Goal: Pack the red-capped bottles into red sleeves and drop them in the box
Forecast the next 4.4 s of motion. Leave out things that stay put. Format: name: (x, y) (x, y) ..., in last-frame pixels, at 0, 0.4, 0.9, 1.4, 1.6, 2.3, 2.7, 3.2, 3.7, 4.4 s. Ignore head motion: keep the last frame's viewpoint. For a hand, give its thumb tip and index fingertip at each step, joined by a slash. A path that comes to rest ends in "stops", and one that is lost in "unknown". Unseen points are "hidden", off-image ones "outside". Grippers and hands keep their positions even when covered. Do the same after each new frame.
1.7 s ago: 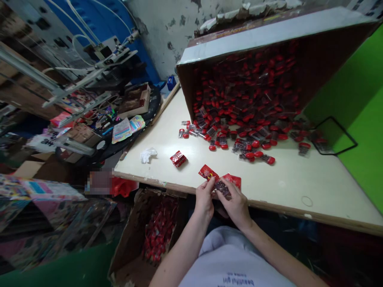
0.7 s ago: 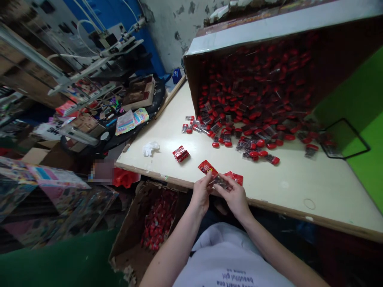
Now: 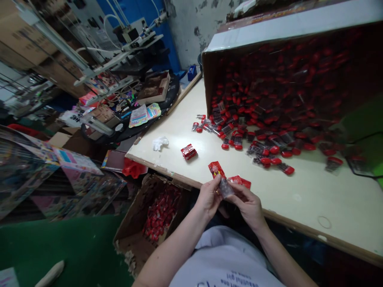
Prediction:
red printed sleeve: (216, 171) (218, 170) (216, 172) (213, 171) (213, 172) (208, 173) (211, 176) (213, 175) (210, 179) (213, 183)
red-capped clear bottle: (225, 186) (224, 186) (221, 188) (218, 186) (218, 186) (214, 185) (218, 190) (222, 188) (218, 190) (220, 192)
left hand: (221, 175)/(227, 180) (221, 178)/(225, 180) (218, 180)/(223, 184) (215, 178)/(219, 183) (215, 180)/(217, 182) (211, 178)/(217, 181) (214, 181)/(219, 186) (217, 182)/(224, 186) (212, 179)/(221, 185) (215, 182)/(222, 189)
right hand: (229, 196)/(228, 183) (227, 192)/(227, 184) (225, 193)/(224, 186) (222, 191)/(223, 184) (221, 192)/(222, 184) (218, 193)/(223, 186) (220, 199)/(223, 188) (226, 192)/(225, 190) (222, 190)/(224, 190) (222, 197)/(224, 186)

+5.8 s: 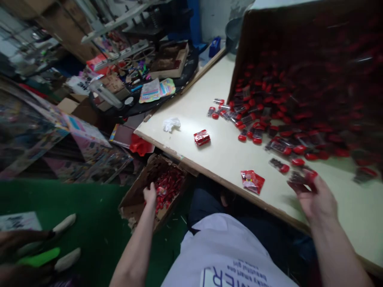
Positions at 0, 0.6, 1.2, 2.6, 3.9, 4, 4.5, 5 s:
red printed sleeve: (250, 181) (251, 184) (245, 172) (245, 168) (245, 165) (245, 165) (247, 167) (241, 167)
red-capped clear bottle: (300, 181) (273, 187) (263, 180) (256, 181) (254, 179) (254, 180) (254, 183) (253, 187)
left hand: (157, 180)/(158, 181) (249, 177)/(243, 174) (243, 168)/(242, 172) (245, 166)/(243, 170) (247, 168)/(245, 170) (247, 168)/(246, 171) (240, 166)/(240, 171) (237, 162)/(232, 167)
right hand: (313, 175)/(306, 171) (272, 184)/(271, 181) (265, 181)/(267, 176) (258, 190)/(262, 178) (252, 185)/(256, 175) (251, 185)/(255, 175) (252, 187)/(254, 177) (250, 191)/(252, 181)

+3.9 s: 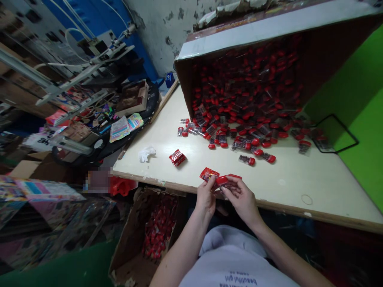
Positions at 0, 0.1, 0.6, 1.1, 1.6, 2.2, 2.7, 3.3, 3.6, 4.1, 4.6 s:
red printed sleeve: (209, 175) (209, 174) (210, 175) (206, 176) (210, 177) (212, 176) (213, 175) (214, 174) (218, 178) (215, 179) hidden
red-capped clear bottle: (225, 183) (225, 183) (227, 186) (226, 190) (226, 185) (222, 188) (221, 192) (222, 187) (228, 185) (225, 185) hidden
left hand: (216, 175)/(217, 177) (215, 175)/(217, 177) (210, 176)/(213, 180) (206, 172)/(206, 177) (209, 173)/(210, 176) (217, 181)/(220, 182) (217, 182)/(221, 182) (218, 178)/(222, 182) (222, 184)/(226, 187) (219, 184)/(222, 186) (170, 198)/(167, 195)
right hand: (224, 188)/(226, 178) (224, 189)/(225, 179) (225, 190)/(225, 181) (225, 195)/(225, 185) (225, 191)/(227, 181) (222, 193)/(224, 185) (224, 189)/(227, 186) (224, 197)/(225, 180) (223, 192)/(225, 176) (220, 191)/(221, 176) (241, 160)/(242, 154)

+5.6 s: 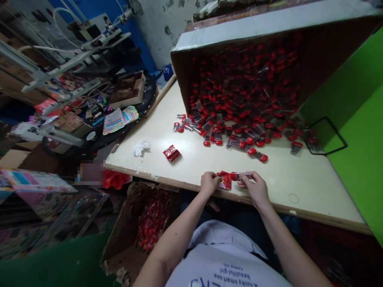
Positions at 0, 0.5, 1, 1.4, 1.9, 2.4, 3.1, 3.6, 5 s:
red printed sleeve: (224, 180) (223, 182) (224, 178) (215, 177) (213, 174) (223, 178) (214, 178) (204, 175) (202, 172)
red-capped clear bottle: (239, 176) (236, 177) (239, 176) (236, 178) (236, 178) (241, 180) (231, 180) (228, 181) (216, 181)
left hand: (220, 178)/(220, 178) (221, 184)/(217, 182) (219, 176)/(219, 175) (214, 176)/(212, 176) (215, 173)/(210, 179) (220, 178)/(222, 177) (215, 178)/(213, 176) (207, 171)/(201, 176) (204, 171)/(204, 170)
right hand: (241, 174)/(242, 175) (237, 173)/(239, 176) (238, 174)/(239, 175) (233, 174)/(236, 177) (239, 175)/(240, 177) (245, 177)/(246, 179) (232, 177)/(236, 180) (232, 178)/(234, 178) (221, 178)/(223, 179)

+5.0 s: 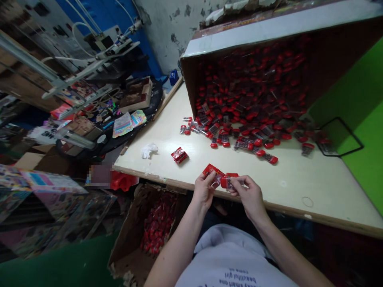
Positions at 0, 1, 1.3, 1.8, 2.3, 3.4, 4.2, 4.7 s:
red-capped clear bottle: (229, 183) (230, 183) (228, 183) (228, 183) (227, 184) (225, 186) (220, 186) (221, 186)
left hand: (216, 172)/(214, 171) (217, 172)/(216, 175) (218, 175)/(218, 176) (219, 177)/(221, 178) (224, 181)/(225, 180) (220, 178)/(224, 179) (217, 176)/(219, 176) (219, 177)/(223, 180)
right hand: (233, 179)/(234, 181) (232, 178)/(234, 180) (230, 180)/(231, 180) (232, 180)/(232, 181) (234, 181)/(233, 182) (230, 182)/(229, 186) (224, 189)/(224, 187) (222, 187)/(222, 185)

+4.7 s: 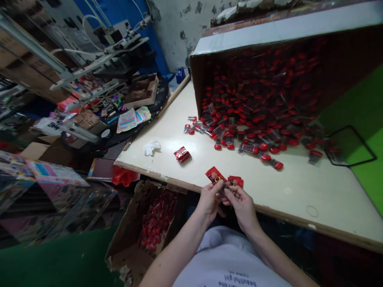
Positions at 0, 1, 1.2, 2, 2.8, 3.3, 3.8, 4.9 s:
red printed sleeve: (215, 176) (217, 184) (215, 184) hidden hidden hidden hidden hidden
red printed sleeve: (235, 182) (235, 182) (235, 182) (235, 182) (231, 184) (214, 175) stops
red-capped clear bottle: (264, 157) (264, 157) (264, 157) (264, 159) (255, 180) (245, 180) (229, 185) (229, 186)
left hand: (223, 181)/(227, 184) (224, 190)/(228, 195) (224, 191)/(227, 195) (174, 194)/(173, 194) (225, 182)/(227, 185) (218, 173)/(218, 177) (214, 171)/(216, 175) (219, 178)/(222, 179)
right hand: (225, 191)/(225, 189) (227, 197)/(226, 184) (225, 197)/(224, 185) (264, 161)/(265, 155) (250, 180)/(260, 171) (244, 183)/(244, 175) (229, 188)/(230, 178) (225, 189)/(225, 182)

